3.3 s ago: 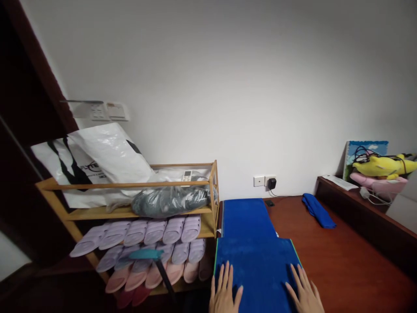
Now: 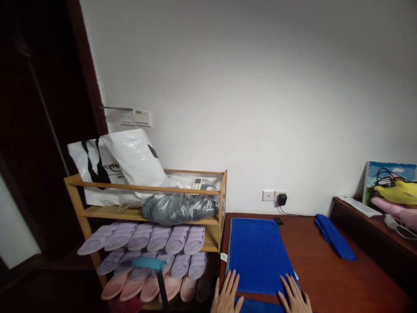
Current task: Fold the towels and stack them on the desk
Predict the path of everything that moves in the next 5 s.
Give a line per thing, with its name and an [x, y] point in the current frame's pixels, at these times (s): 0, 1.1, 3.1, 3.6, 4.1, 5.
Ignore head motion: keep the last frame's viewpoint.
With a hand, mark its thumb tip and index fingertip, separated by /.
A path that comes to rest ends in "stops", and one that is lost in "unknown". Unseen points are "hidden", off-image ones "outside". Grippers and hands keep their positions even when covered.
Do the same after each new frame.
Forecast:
blue towel with green trim: [261, 308] outside [263, 297] [271, 309] outside outside
folded blue towel with gray edge: [259, 255] [259, 255] [268, 268] outside stops
left hand: [241, 297]/[241, 273] [222, 300]/[216, 304] [238, 284]/[241, 275] unknown
right hand: [280, 292]/[280, 275] outside unknown

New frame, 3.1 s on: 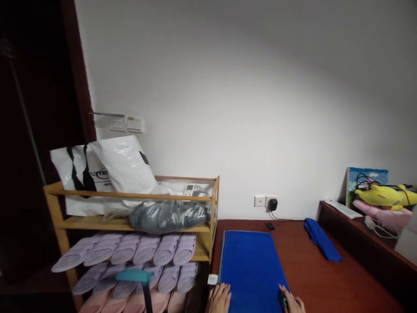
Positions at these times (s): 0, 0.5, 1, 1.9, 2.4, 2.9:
blue towel with green trim: [255, 308] outside outside outside [262, 308] [256, 287]
folded blue towel with gray edge: [251, 265] outside stops

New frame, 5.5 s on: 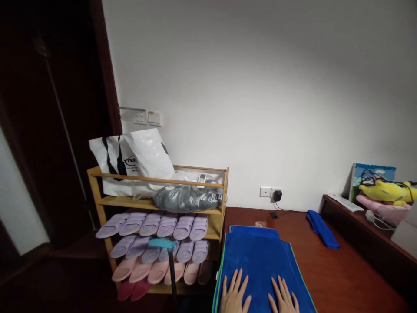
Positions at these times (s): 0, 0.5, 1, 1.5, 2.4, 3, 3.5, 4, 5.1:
blue towel with green trim: [261, 274] [262, 265] [262, 262] [257, 237] [256, 233] stops
plain blue towel: [323, 229] [323, 229] [323, 229] [323, 229] [323, 229] [323, 229] [323, 229] [325, 237] [316, 310]
folded blue towel with gray edge: [254, 232] [254, 226] [253, 224] [251, 212] stops
left hand: [248, 296]/[249, 273] [244, 295]/[244, 270] [247, 298]/[244, 275] [245, 261]/[242, 247] [237, 265]/[236, 251] [236, 263]/[235, 249] unknown
right hand: [269, 293]/[272, 277] [276, 291]/[280, 275] [272, 295]/[271, 280] [265, 262]/[265, 251] [280, 268]/[281, 259] [315, 251]/[317, 246] [317, 240]/[320, 239] [324, 252]/[325, 249] [303, 306]/[305, 303]

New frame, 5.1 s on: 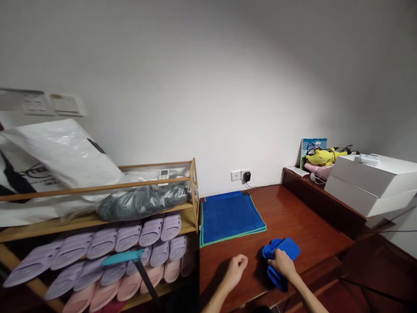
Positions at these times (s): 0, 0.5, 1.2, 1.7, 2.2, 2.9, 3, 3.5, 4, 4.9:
plain blue towel: [280, 259] [259, 281] [239, 268] [238, 268] [247, 270] [253, 273] [254, 273] [251, 269] [258, 268] [261, 268]
left hand: [246, 259]/[248, 261] [251, 256]/[255, 262] [219, 258]/[216, 248] [233, 274]/[233, 257] [229, 274]/[233, 266] [219, 285]/[225, 279] [220, 285]/[224, 279] [208, 290]/[215, 281] [207, 282]/[212, 273] [215, 274]/[215, 257]
right hand: [272, 260]/[273, 258] [251, 270]/[254, 274] [260, 259]/[259, 255] [249, 271]/[242, 257] [253, 269]/[251, 254] [293, 257]/[286, 247] [291, 255]/[286, 244] [244, 277]/[243, 259] [306, 254]/[301, 244] [296, 255]/[293, 244]

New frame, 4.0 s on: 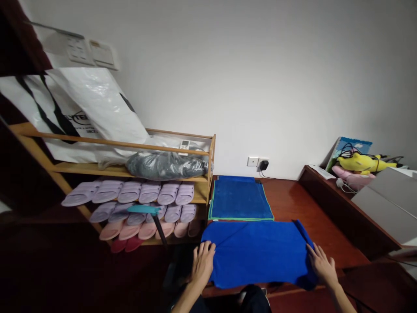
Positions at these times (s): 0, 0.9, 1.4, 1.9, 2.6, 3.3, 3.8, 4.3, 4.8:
plain blue towel: [257, 253] [259, 253] [262, 252] [257, 251] [258, 250] [254, 238] [265, 245] stops
left hand: [210, 251]/[216, 245] [218, 247]/[220, 232] [215, 240]/[217, 231] [212, 228]/[205, 230] [208, 224]/[209, 220] [208, 205]/[206, 206] [229, 238]/[231, 223] [229, 246]/[229, 231] [230, 247]/[229, 231]
right hand: [310, 256]/[306, 245] [299, 253]/[298, 243] [317, 254]/[319, 248] [307, 236]/[305, 232] [317, 227]/[317, 225] [306, 215]/[307, 211] [274, 225]/[275, 215] [292, 231]/[295, 222] [260, 256]/[261, 239]

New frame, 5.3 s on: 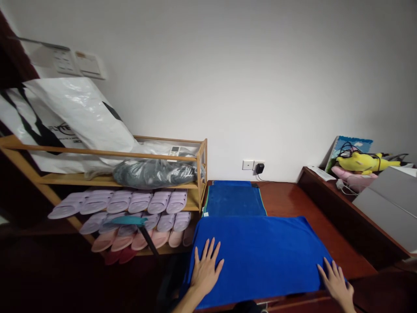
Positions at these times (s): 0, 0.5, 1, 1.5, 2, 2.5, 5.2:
plain blue towel: [261, 258] [261, 258] [261, 258] [261, 258] [261, 258] [261, 258] [285, 268]
right hand: [318, 268]/[321, 259] [237, 246]/[238, 230] [290, 231]/[294, 223] [277, 225]/[279, 217] [299, 237]/[302, 228] [296, 267]/[300, 253] [357, 303]/[352, 301]

